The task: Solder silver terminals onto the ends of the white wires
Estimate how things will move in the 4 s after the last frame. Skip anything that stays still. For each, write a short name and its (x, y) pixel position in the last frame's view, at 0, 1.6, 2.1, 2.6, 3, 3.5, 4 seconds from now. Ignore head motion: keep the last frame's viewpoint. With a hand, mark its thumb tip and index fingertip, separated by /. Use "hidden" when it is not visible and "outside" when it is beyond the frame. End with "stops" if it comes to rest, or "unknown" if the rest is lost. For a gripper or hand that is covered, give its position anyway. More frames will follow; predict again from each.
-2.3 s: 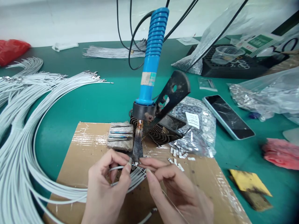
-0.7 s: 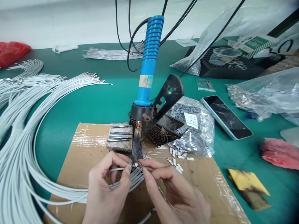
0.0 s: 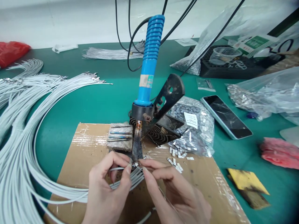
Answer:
white wire: (116, 169) hidden outside outside outside outside hidden
white wire: hidden (131, 186) (130, 193) (124, 197) (119, 201) (123, 204) (124, 207)
thin solder wire: (165, 197) hidden hidden (225, 217) (218, 215) (174, 215) (174, 217)
small silver terminal: (135, 165) hidden (149, 213) stops
small silver terminal: hidden hidden hidden (172, 173) (172, 178) (138, 194) (140, 201)
right hand: (144, 171)/(147, 185) (250, 182)/(204, 171) (204, 175)/(186, 176) (175, 172)/(172, 174) (174, 178)/(176, 179) (140, 193)/(134, 195) (142, 200)/(136, 199)

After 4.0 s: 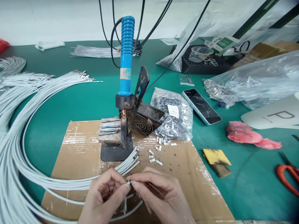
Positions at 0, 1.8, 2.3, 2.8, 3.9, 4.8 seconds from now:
thin solder wire: (156, 190) (164, 194) (158, 205) (172, 190) (167, 197) hidden
right hand: (131, 181)/(125, 181) (135, 186)/(133, 198) (136, 183)/(131, 191) (142, 177)/(137, 183) (137, 183)/(131, 180) (139, 187)/(132, 183)

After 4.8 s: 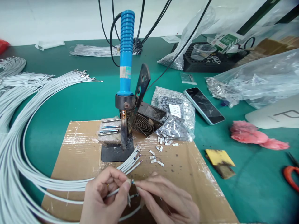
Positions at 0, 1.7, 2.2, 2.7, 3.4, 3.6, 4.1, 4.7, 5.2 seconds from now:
white wire: (114, 192) (112, 180) (110, 169) (110, 165) (107, 161) stops
thin solder wire: hidden (158, 191) (141, 170) (149, 174) (134, 157) stops
small silver terminal: (133, 182) (133, 171) (129, 159) (127, 156) (125, 153) stops
left hand: (138, 184)/(128, 187) (127, 174)/(124, 180) (121, 159)/(122, 168) (122, 157)/(121, 165) (121, 152)/(120, 158) (120, 151)/(120, 158) (121, 155)/(120, 158) stops
right hand: (139, 189)/(133, 185) (158, 167)/(144, 157) (143, 164)/(145, 178) (138, 162)/(141, 174) (136, 156)/(140, 169) stops

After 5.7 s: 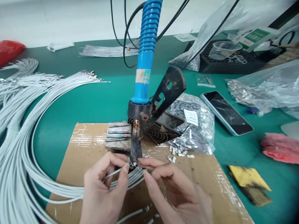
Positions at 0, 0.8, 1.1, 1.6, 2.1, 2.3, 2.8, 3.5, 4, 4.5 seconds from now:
white wire: (114, 173) (112, 173) (113, 173) (113, 174) (113, 174) (113, 174) (113, 174) (111, 180) (117, 204) (126, 208)
thin solder wire: (164, 196) (162, 196) (162, 197) (163, 197) (163, 198) (163, 198) (164, 199) (171, 210) (178, 216) (184, 219)
small silver terminal: (134, 164) (134, 164) (133, 164) (134, 165) (134, 165) (135, 166) (134, 165) (132, 170) (138, 191) (141, 192)
left hand: (128, 166)/(127, 173) (127, 166)/(127, 173) (128, 166)/(128, 172) (129, 167)/(128, 174) (128, 167)/(128, 175) (128, 167)/(128, 175) (128, 167)/(128, 174) (127, 172)/(127, 179) (132, 191)/(129, 200) (119, 196)/(125, 200)
right hand: (146, 171)/(149, 186) (145, 172)/(149, 187) (145, 172)/(147, 186) (144, 172)/(148, 187) (143, 173)/(145, 184) (143, 172)/(145, 184) (142, 173)/(144, 183) (168, 167)/(163, 173) (146, 184)/(147, 204) (146, 181)/(149, 202)

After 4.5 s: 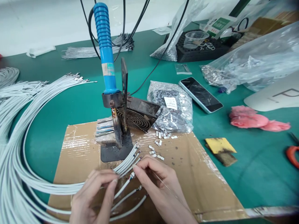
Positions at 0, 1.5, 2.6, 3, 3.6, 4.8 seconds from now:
white wire: hidden (122, 200) (121, 197) (134, 204) (115, 189) (120, 195)
thin solder wire: (167, 187) (210, 196) (172, 194) (195, 181) (159, 190) (162, 184)
small silver terminal: hidden (162, 164) (140, 184) (164, 170) (129, 177) (140, 190)
left hand: (114, 183)/(119, 184) (137, 187)/(135, 195) (137, 186)/(136, 195) (135, 183)/(137, 206) (128, 177)/(125, 189) (135, 185)/(132, 194)
right hand: (135, 164)/(140, 182) (164, 166)/(162, 170) (137, 181)/(139, 191) (162, 161)/(162, 167) (131, 177)/(125, 178) (134, 184)/(135, 188)

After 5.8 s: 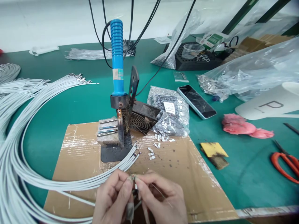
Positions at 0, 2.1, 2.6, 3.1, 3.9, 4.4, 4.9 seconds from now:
white wire: (121, 194) outside outside outside outside outside outside
red-handled scissors: (286, 161) hidden hidden outside outside outside outside
left hand: (135, 177)/(132, 191) outside outside outside outside outside outside

